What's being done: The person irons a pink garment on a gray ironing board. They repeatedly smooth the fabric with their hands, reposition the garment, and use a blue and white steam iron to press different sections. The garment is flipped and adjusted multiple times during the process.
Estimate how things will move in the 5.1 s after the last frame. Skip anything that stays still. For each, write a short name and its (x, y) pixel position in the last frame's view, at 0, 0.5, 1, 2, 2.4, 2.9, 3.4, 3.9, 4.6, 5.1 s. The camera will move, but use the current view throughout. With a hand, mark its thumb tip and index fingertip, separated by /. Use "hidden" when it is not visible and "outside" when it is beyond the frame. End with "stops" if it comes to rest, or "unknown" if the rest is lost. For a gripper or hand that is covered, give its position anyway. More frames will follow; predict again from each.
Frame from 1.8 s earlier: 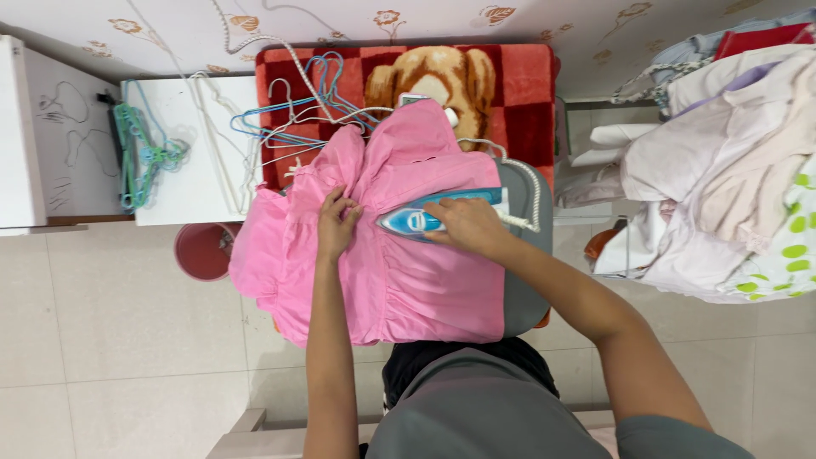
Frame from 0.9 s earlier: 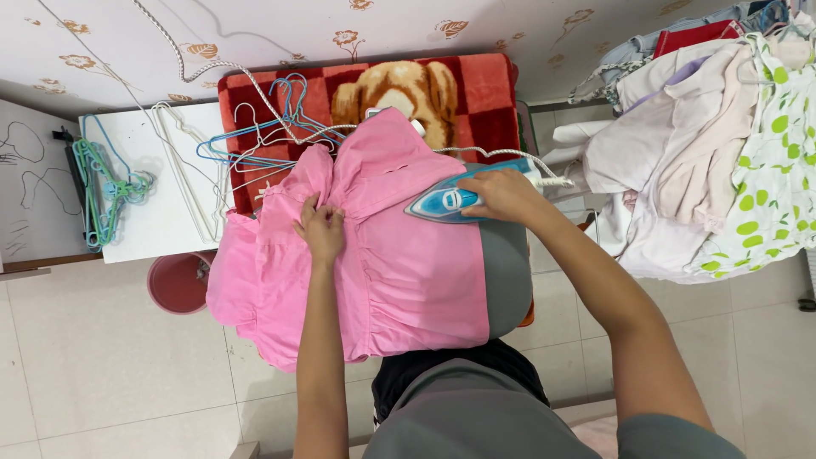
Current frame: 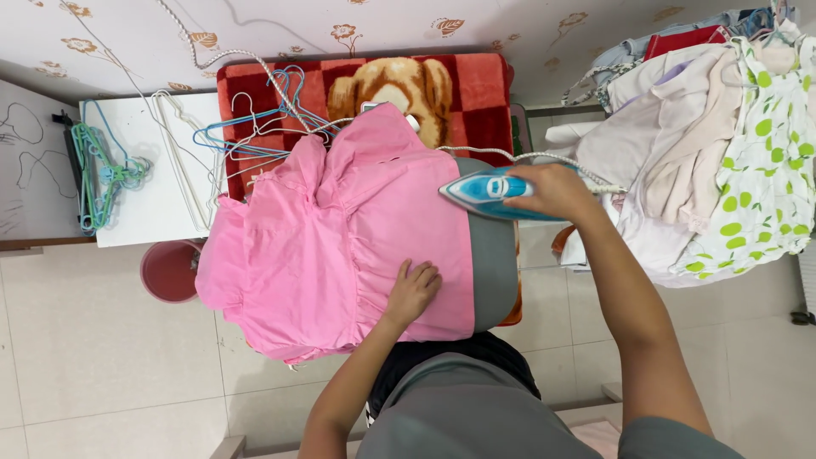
blue and white steam iron: (510, 193) (454, 195) (450, 191) (427, 194) (433, 206) (543, 225) (566, 232) (550, 239) (460, 263) (450, 252)
pink garment: (342, 242) (340, 253) (348, 252) (342, 250) (340, 253) (343, 250) (347, 255) (347, 245) (337, 238) (325, 230)
left hand: (435, 287)/(438, 278) (437, 306)/(440, 303) (356, 246)/(347, 256) (341, 231)/(346, 243) (354, 244)/(350, 246) (416, 294)/(414, 289) (372, 217)/(372, 215) (328, 191)/(317, 183) (311, 185)/(296, 189) (295, 225)/(272, 218)
right hand: (506, 204)/(507, 177) (446, 210)/(441, 184) (441, 206)/(439, 182) (415, 210)/(412, 184) (416, 221)/(416, 196) (538, 230)/(544, 202) (565, 240)/(573, 212) (545, 255)/(549, 225) (452, 290)/(450, 259) (442, 276)/(445, 245)

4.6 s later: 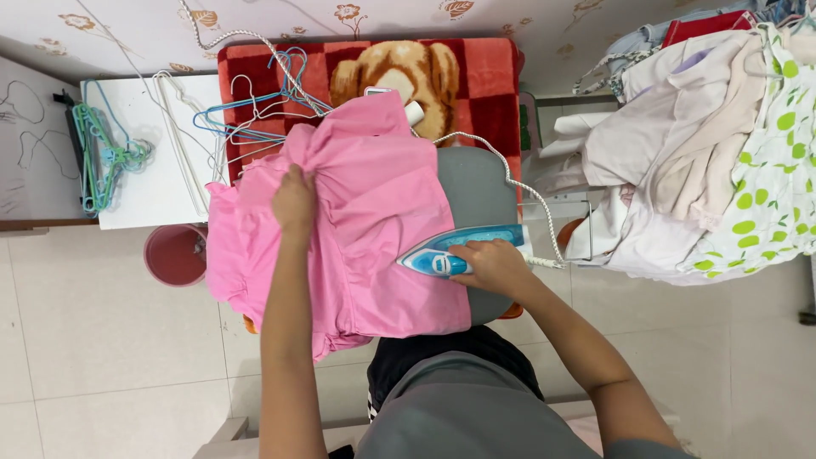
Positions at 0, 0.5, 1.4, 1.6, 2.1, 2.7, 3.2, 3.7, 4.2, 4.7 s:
blue and white steam iron: (462, 254) (452, 243) (398, 237) (383, 243) (392, 256) (391, 260) (409, 268) (403, 281) (384, 286) (395, 284)
pink garment: (338, 227) (326, 218) (319, 230) (318, 234) (319, 238) (321, 241) stops
left hand: (313, 173)/(297, 176) (296, 212)/(273, 205) (317, 296)/(313, 299) (315, 298)/(312, 301) (314, 303)/(313, 306) (312, 304)/(313, 308) stops
right hand: (453, 281)/(452, 250) (443, 266)/(447, 236) (391, 256)/(387, 227) (373, 264)/(369, 234) (385, 276)/(382, 248) (377, 277)/(379, 251) (405, 294)/(400, 264) (404, 308)/(393, 284) (382, 314)/(374, 287) (390, 312)/(380, 283)

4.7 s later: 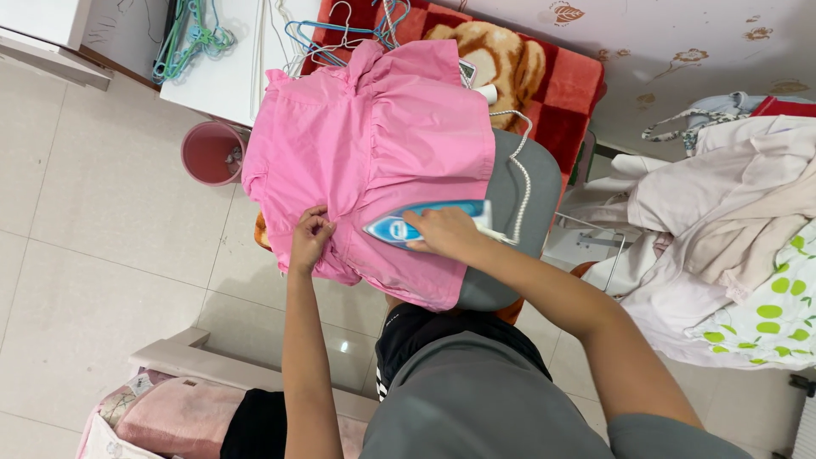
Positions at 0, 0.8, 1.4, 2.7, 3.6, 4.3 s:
blue and white steam iron: (426, 226) (470, 258) (446, 247) (413, 263) (446, 272) (443, 273)
left hand: (334, 225)/(330, 230) (334, 222)/(330, 227) (358, 258)/(338, 255) (334, 252)/(337, 249) (333, 242)/(326, 251) (338, 240)/(327, 251)
right hand: (411, 250)/(413, 219) (452, 275)/(464, 246) (431, 261)/(440, 233) (397, 282)/(403, 255) (431, 290)/(440, 265) (426, 291)/(437, 269)

